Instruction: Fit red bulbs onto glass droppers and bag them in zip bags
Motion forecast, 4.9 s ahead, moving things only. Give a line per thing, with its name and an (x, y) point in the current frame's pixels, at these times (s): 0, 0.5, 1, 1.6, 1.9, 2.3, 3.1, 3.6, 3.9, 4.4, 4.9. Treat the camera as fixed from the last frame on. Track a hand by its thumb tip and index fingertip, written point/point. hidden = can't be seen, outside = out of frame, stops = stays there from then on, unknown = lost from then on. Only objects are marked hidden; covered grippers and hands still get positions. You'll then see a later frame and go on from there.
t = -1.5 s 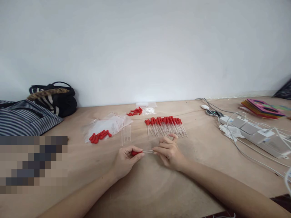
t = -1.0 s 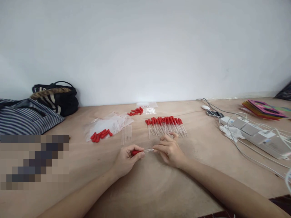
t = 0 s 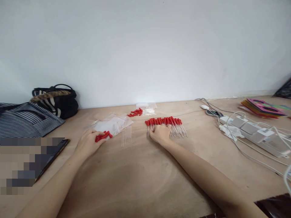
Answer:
red rubber bulb: hidden hidden (113, 136) (136, 152) (138, 152) (139, 149) (138, 150) (140, 154) (140, 155) (144, 146) hidden
clear glass dropper tube: hidden hidden hidden (155, 150) (154, 148) (152, 146) (149, 150) (150, 153) (150, 153) (153, 149) hidden
left hand: (105, 137)/(105, 135) (113, 137)/(111, 138) (114, 137)/(116, 134) (140, 153)/(143, 152) (140, 153)/(143, 151) (142, 151)/(142, 150) (143, 151)/(142, 149) (145, 156)/(144, 153) (146, 156)/(146, 155) (140, 152)/(139, 142) (108, 137)/(107, 136)
right hand: (151, 128)/(154, 133) (131, 133)/(136, 134) (130, 133)/(133, 133) (162, 149)/(164, 151) (159, 150)/(159, 149) (159, 147)/(159, 149) (156, 153)/(152, 153) (160, 152)/(153, 154) (159, 153)/(151, 155) (156, 150)/(156, 152) (161, 125)/(162, 129)

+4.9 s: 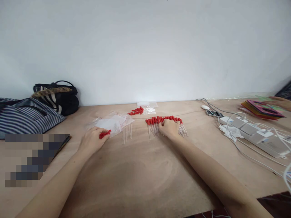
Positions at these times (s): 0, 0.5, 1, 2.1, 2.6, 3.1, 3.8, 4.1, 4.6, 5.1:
red rubber bulb: hidden hidden hidden (141, 147) (140, 146) (141, 151) (140, 150) (148, 132) (145, 126) (143, 122)
clear glass dropper tube: hidden hidden hidden (151, 148) (149, 148) (151, 151) (149, 150) (156, 137) hidden hidden
left hand: (109, 134)/(108, 133) (107, 136)/(105, 134) (107, 134)/(106, 137) (142, 149)/(143, 149) (142, 147)/(143, 145) (145, 152)/(147, 150) (145, 154)/(143, 139) (127, 141)/(126, 135) (108, 138)/(107, 134) (105, 134)/(104, 132)
right hand: (161, 123)/(163, 128) (156, 124)/(159, 128) (132, 129)/(135, 131) (156, 149)/(154, 150) (153, 152)/(150, 151) (159, 150)/(154, 151) (154, 150)/(151, 150) (158, 138)/(159, 142) (151, 124)/(153, 127) (135, 129)/(137, 129)

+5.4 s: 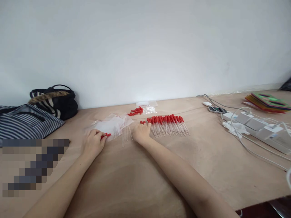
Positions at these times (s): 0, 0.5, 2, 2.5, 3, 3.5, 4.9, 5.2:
red rubber bulb: (105, 135) (127, 143) (138, 148) (139, 151) (139, 152) (138, 152) hidden hidden
left hand: (106, 135)/(105, 136) (125, 144)/(126, 145) (143, 148)/(142, 149) (144, 152)/(144, 152) (145, 154)/(144, 153) (145, 154)/(144, 149) (103, 137)/(101, 138) (107, 135)/(105, 135)
right hand: (136, 131)/(136, 130) (135, 131)/(136, 130) (157, 150)/(151, 150) (159, 148)/(151, 148) (157, 150)/(150, 152) (154, 150)/(147, 152) (132, 131)/(134, 132) (128, 133)/(130, 132)

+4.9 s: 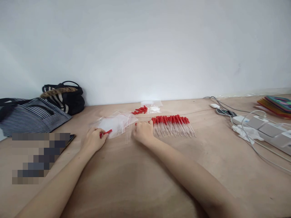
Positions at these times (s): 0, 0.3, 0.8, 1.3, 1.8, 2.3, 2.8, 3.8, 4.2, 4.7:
red rubber bulb: (108, 132) (111, 128) (137, 147) (141, 147) (140, 145) (142, 149) (141, 151) (147, 122) hidden hidden
clear glass dropper tube: hidden hidden (141, 128) (153, 147) (151, 147) (154, 149) (152, 151) (150, 129) hidden hidden
left hand: (107, 133)/(105, 133) (111, 131)/(109, 131) (135, 149)/(135, 150) (143, 148)/(145, 149) (145, 146)/(143, 145) (148, 152)/(147, 149) (149, 153)/(148, 152) (104, 133)/(100, 133) (105, 134)/(100, 137) (106, 133)/(104, 137)
right hand: (136, 129)/(138, 130) (131, 130)/(133, 129) (144, 129)/(147, 132) (161, 148)/(161, 149) (158, 153)/(152, 150) (162, 150)/(156, 150) (160, 150)/(155, 152) (151, 127)/(152, 129) (139, 130)/(140, 131) (136, 130)/(136, 130)

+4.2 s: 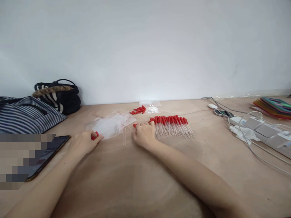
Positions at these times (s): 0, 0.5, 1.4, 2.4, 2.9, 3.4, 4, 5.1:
red rubber bulb: hidden (98, 136) (140, 148) (140, 151) (140, 153) (136, 153) (145, 123) (145, 123)
clear glass dropper tube: hidden hidden (151, 146) (149, 150) (149, 152) (146, 153) hidden hidden
red rubber bulb: hidden hidden (94, 136) (94, 136) (94, 136) (94, 136) hidden (103, 133)
left hand: (102, 135)/(96, 138) (103, 134)/(101, 138) (143, 150)/(144, 149) (144, 153)/(144, 147) (144, 156)/(144, 147) (145, 155)/(143, 146) (100, 133)/(96, 130) (108, 133)/(108, 132)
right hand: (136, 131)/(138, 131) (134, 130)/(134, 130) (157, 148)/(155, 150) (159, 149)/(152, 151) (158, 152)/(152, 152) (154, 152)/(150, 155) (142, 125)/(147, 128) (132, 136)/(132, 136)

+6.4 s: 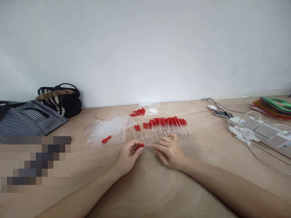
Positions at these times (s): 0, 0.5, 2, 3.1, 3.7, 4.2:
red rubber bulb: (106, 139) (106, 139) (106, 139) (106, 138) (117, 136) (120, 140)
clear glass dropper tube: (123, 136) (123, 136) (123, 136) (123, 136) (129, 134) (133, 132)
left hand: (142, 149)/(143, 146) (144, 151)/(144, 149) (145, 152)/(144, 144) (111, 137)/(109, 139) (121, 138)/(121, 136) (125, 140)/(125, 139)
right hand: (157, 149)/(151, 148) (158, 150)/(151, 150) (154, 151)/(155, 152) (137, 132)/(141, 130) (137, 129)/(138, 127) (139, 133)/(140, 132)

